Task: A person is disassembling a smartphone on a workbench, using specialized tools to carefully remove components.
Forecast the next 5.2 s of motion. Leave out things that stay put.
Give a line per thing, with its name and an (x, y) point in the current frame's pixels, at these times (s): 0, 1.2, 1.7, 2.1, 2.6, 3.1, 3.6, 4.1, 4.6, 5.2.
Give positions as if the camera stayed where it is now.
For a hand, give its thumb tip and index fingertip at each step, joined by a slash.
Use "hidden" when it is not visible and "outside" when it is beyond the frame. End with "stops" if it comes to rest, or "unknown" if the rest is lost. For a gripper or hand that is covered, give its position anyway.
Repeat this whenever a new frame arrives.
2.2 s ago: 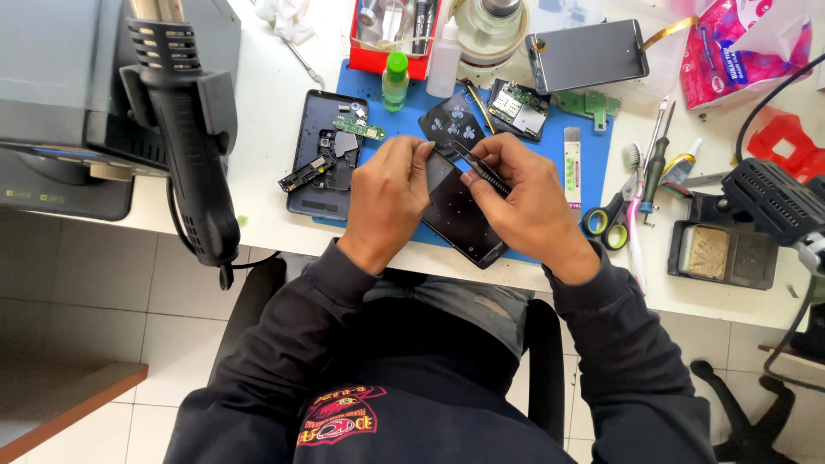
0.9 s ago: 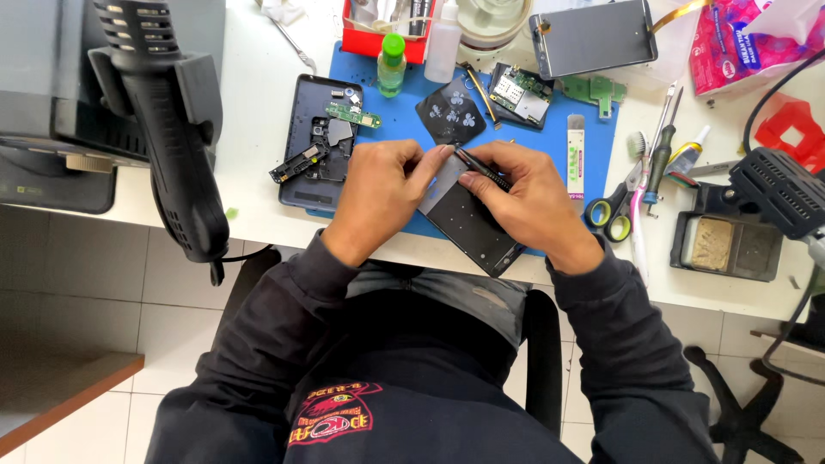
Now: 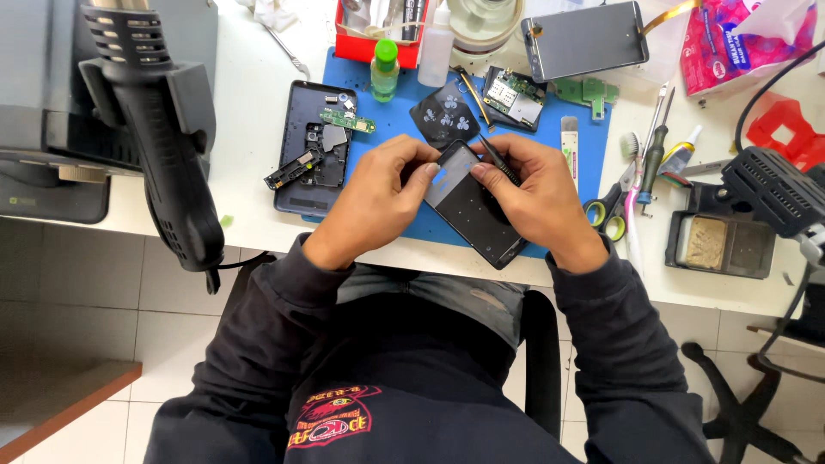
black and grey phone frame: (474, 208) (446, 234) (454, 226) stops
black-handled tweezers: (499, 160) (494, 175) (497, 181) (483, 177) (481, 175) (477, 172) (468, 169) stops
left hand: (429, 161)/(441, 166) (421, 154)/(436, 162) (452, 198)/(449, 180) (448, 198)/(452, 181) (447, 199)/(451, 181) (449, 202)/(452, 181) (441, 202)/(451, 183) (427, 204)/(451, 182) stops
right hand: (473, 163)/(469, 147) (470, 173)/(470, 156) (484, 177)/(489, 171) (490, 180)/(491, 178) (490, 176)/(488, 179) (486, 173)/(484, 175) (478, 170)/(476, 172) stops

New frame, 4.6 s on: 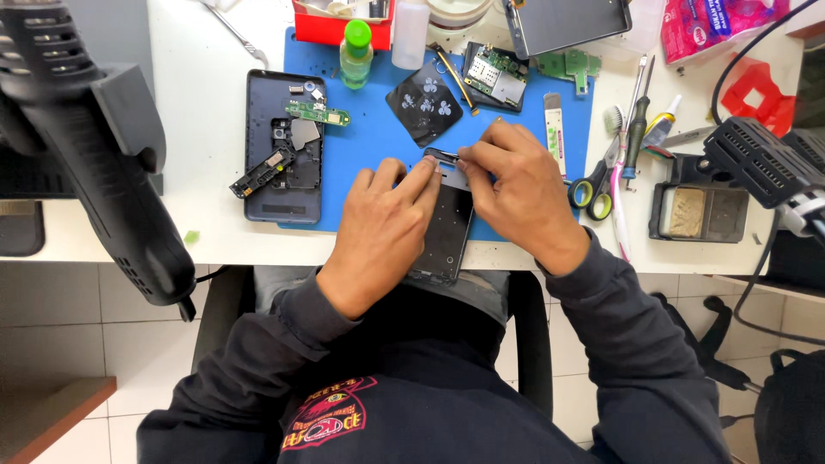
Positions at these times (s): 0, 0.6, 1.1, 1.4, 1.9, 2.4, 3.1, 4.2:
left hand: (414, 199)/(439, 172) (413, 198)/(438, 172) (414, 193)/(438, 172) (414, 194)/(439, 174) (413, 195)/(438, 175) (411, 196)/(437, 175) (412, 194)/(435, 174) (429, 158)/(431, 142)
right hand: (466, 156)/(462, 160) (462, 154)/(459, 158) (453, 153)/(452, 158) stops

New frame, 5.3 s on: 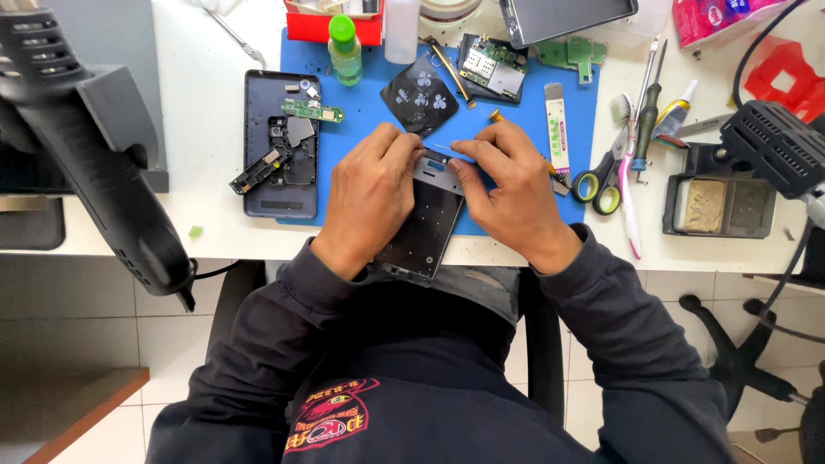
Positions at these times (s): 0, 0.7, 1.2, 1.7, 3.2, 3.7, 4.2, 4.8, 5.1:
left hand: (419, 147)/(421, 151) (418, 149)/(416, 152) (412, 150)/(412, 161) (406, 143)/(403, 151) (425, 141)/(425, 144) (409, 131)/(410, 138) (396, 118)/(380, 141) (423, 185)/(418, 161) (421, 185)/(418, 163)

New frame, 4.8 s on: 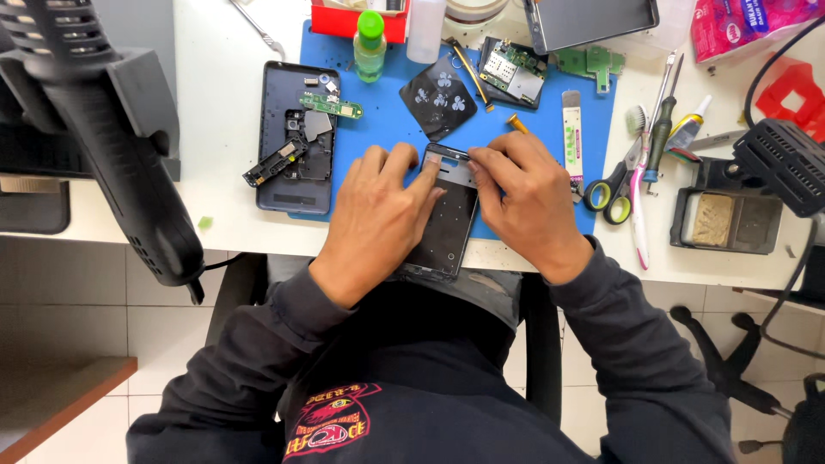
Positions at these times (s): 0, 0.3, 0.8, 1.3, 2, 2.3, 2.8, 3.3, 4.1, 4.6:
black-handled tweezers: (464, 157) (461, 154) (455, 153) (449, 150) (447, 149) (445, 150) (448, 148) (447, 148) (457, 149) (442, 145)
left hand: (441, 186)/(437, 162) (438, 186)/(436, 164) (439, 185)/(436, 164) (437, 185)/(435, 164) (436, 185)/(435, 162) (436, 186)/(436, 163) (435, 186)/(435, 163) (437, 184)/(437, 161) (433, 173)/(426, 145) (431, 169)/(426, 160)
right hand: (474, 158)/(472, 152) (471, 155)/(470, 154) (468, 154)/(465, 154) (462, 148)/(458, 153) (461, 147)/(456, 151) (460, 150)/(456, 151) (460, 148)/(453, 151) (459, 146)/(452, 151) (470, 147)/(464, 146) (459, 143)/(451, 147)

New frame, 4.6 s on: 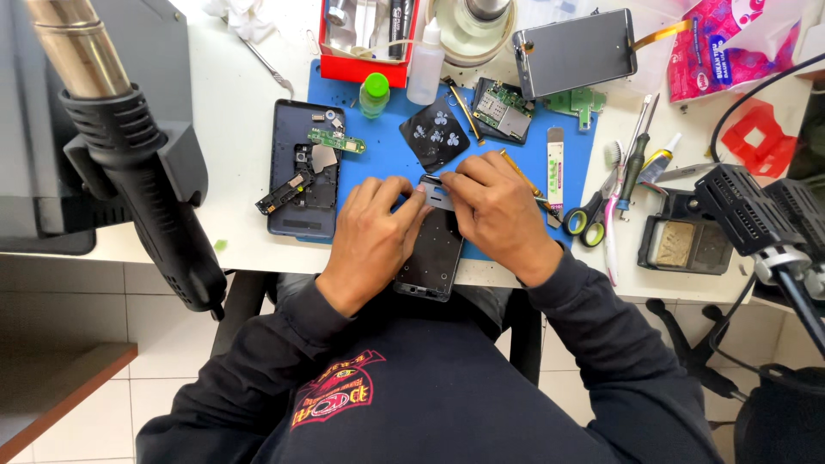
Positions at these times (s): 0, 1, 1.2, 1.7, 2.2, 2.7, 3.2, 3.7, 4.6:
black-handled tweezers: (437, 182) (434, 183) (435, 188) (439, 189) (470, 185) (451, 183) (437, 181) (433, 187) (474, 187)
left hand: (426, 204)/(422, 195) (427, 206)/(418, 195) (428, 205)/(415, 182) (434, 199)/(435, 192) (409, 177)/(410, 195) (414, 180)/(410, 143) (429, 208)/(418, 191) (428, 207)/(416, 190) (421, 181)/(415, 189)
right hand: (452, 181)/(445, 183) (447, 183)/(441, 187) (449, 188)/(441, 192) (453, 192)/(445, 195) (473, 186)/(472, 185) (458, 181)/(454, 181) (451, 183)/(446, 184) (446, 188)/(442, 192) (456, 191)/(458, 171)

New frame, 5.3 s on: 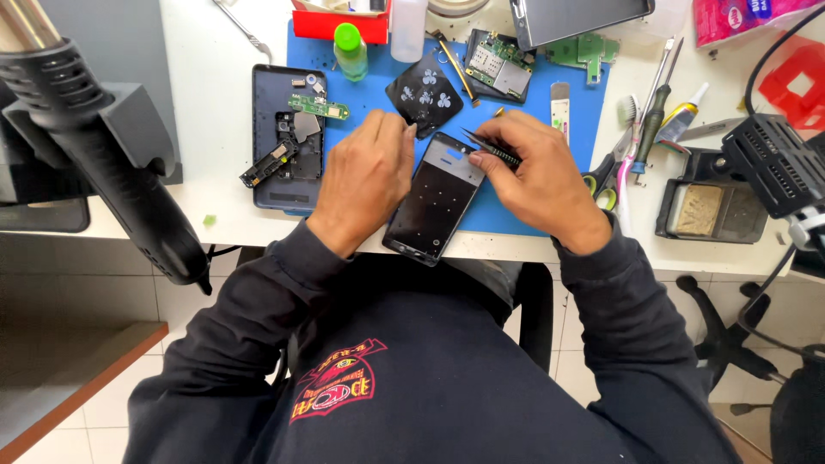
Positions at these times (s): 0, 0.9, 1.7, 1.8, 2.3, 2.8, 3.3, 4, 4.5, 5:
black and grey phone frame: (434, 200) (440, 184) (396, 174) (396, 175) (395, 175) (392, 173) (390, 170) stops
black-handled tweezers: (495, 150) (505, 135) (471, 153) (467, 153) (465, 146) (465, 148) (461, 143) (451, 143) (435, 144) (441, 143)
left hand: (411, 131)/(401, 142) (439, 155)/(399, 123) (406, 207)/(441, 182) (405, 206)/(441, 181) (407, 206)/(441, 180) (404, 205)/(439, 181) (398, 205)/(438, 181) (394, 204)/(436, 182) (394, 201)/(429, 185) (395, 203)/(428, 188)
right hand: (473, 155)/(474, 145) (484, 136)/(483, 125) (477, 157)/(478, 153) (474, 157)/(475, 156) (470, 148)/(470, 149) (471, 150)/(470, 151) (469, 143)/(466, 147) (460, 140)/(457, 144) (443, 140)/(443, 142) (448, 141)/(448, 143)

